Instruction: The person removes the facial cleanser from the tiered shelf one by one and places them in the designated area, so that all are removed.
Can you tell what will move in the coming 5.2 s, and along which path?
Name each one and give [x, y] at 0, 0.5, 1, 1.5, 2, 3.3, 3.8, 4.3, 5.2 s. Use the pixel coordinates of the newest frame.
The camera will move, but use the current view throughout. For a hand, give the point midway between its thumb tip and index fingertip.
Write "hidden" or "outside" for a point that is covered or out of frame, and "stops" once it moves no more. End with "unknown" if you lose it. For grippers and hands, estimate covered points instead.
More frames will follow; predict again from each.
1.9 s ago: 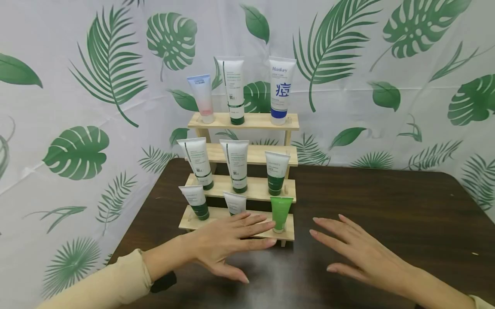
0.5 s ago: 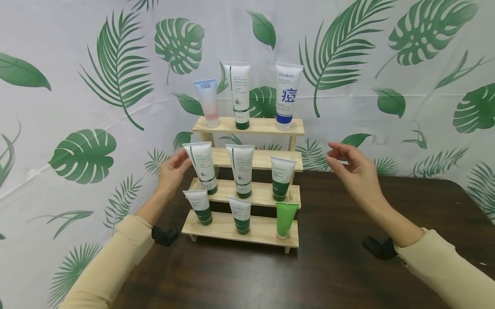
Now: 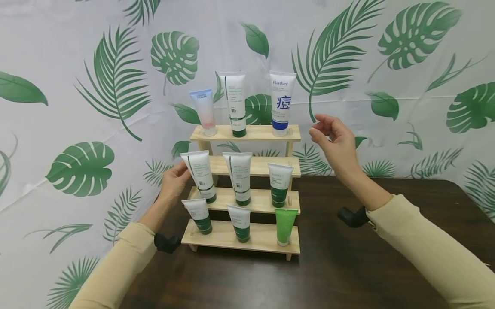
white and blue cleanser tube: [282, 104] [282, 104] [282, 104] [281, 105] [282, 105] [338, 168] [333, 192] [329, 197] [327, 200]
right hand: [314, 123] [306, 104] [294, 95] [289, 91] [287, 94] [346, 156] [338, 178] [332, 185] [332, 187]

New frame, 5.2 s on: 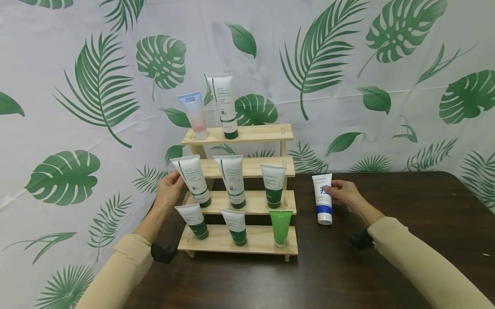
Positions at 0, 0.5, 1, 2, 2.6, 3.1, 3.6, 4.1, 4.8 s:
right hand: [328, 185] [327, 188] [328, 189] [332, 190] [333, 190] [336, 186] [340, 146] [301, 104] [243, 87]

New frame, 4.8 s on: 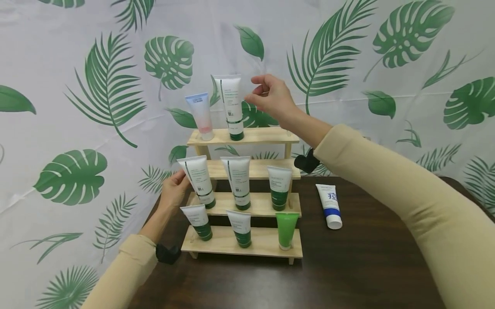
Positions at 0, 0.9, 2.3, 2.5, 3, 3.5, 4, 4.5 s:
tall white tube with green cap: [233, 108] [234, 108] [286, 100] [308, 103] [352, 134] [362, 170] [365, 186] [360, 195]
right hand: [251, 89] [235, 92] [295, 81] [318, 85] [362, 113] [372, 150] [371, 167] [364, 176]

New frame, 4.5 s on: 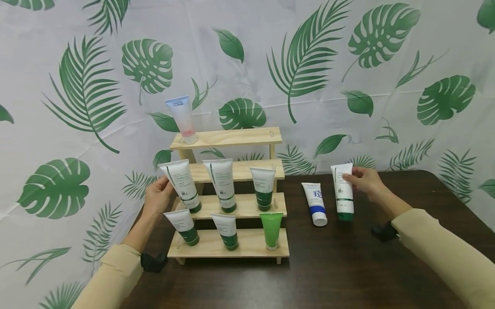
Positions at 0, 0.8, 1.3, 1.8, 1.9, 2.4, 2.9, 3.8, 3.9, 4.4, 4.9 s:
tall white tube with green cap: [343, 191] [339, 198] [338, 200] [338, 200] [338, 200] [338, 201] stops
right hand: [346, 173] [343, 181] [342, 183] [341, 184] [341, 184] [342, 185] [342, 186] [343, 186] [343, 186] [344, 188] [351, 183]

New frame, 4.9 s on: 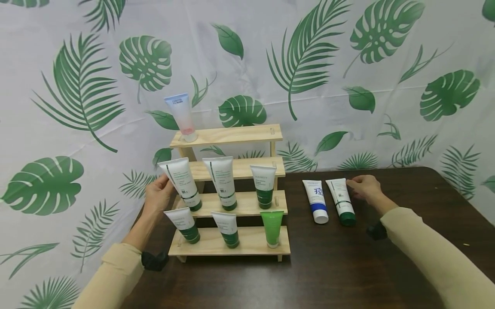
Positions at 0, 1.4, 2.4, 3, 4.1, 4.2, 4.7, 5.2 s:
pale blue and pink tube: [183, 118] [183, 118] [183, 118] [183, 118] [184, 118] [184, 118] [185, 119] [199, 111]
right hand: [353, 181] [294, 101] [205, 91] [194, 96] [187, 100] [187, 100] [189, 102] [203, 94]

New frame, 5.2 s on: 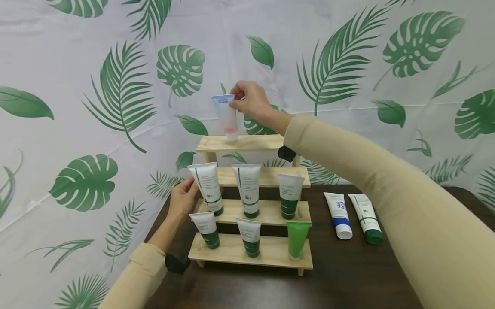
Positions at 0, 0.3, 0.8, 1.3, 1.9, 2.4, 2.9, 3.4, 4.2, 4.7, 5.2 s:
pale blue and pink tube: [227, 117] [245, 111] [284, 108] [326, 115] [370, 141] [387, 166] [402, 180] [398, 197] [392, 208] stops
right hand: [233, 101] [252, 95] [294, 90] [340, 96] [385, 124] [401, 148] [413, 162] [408, 179] [399, 192] [396, 194] [395, 195]

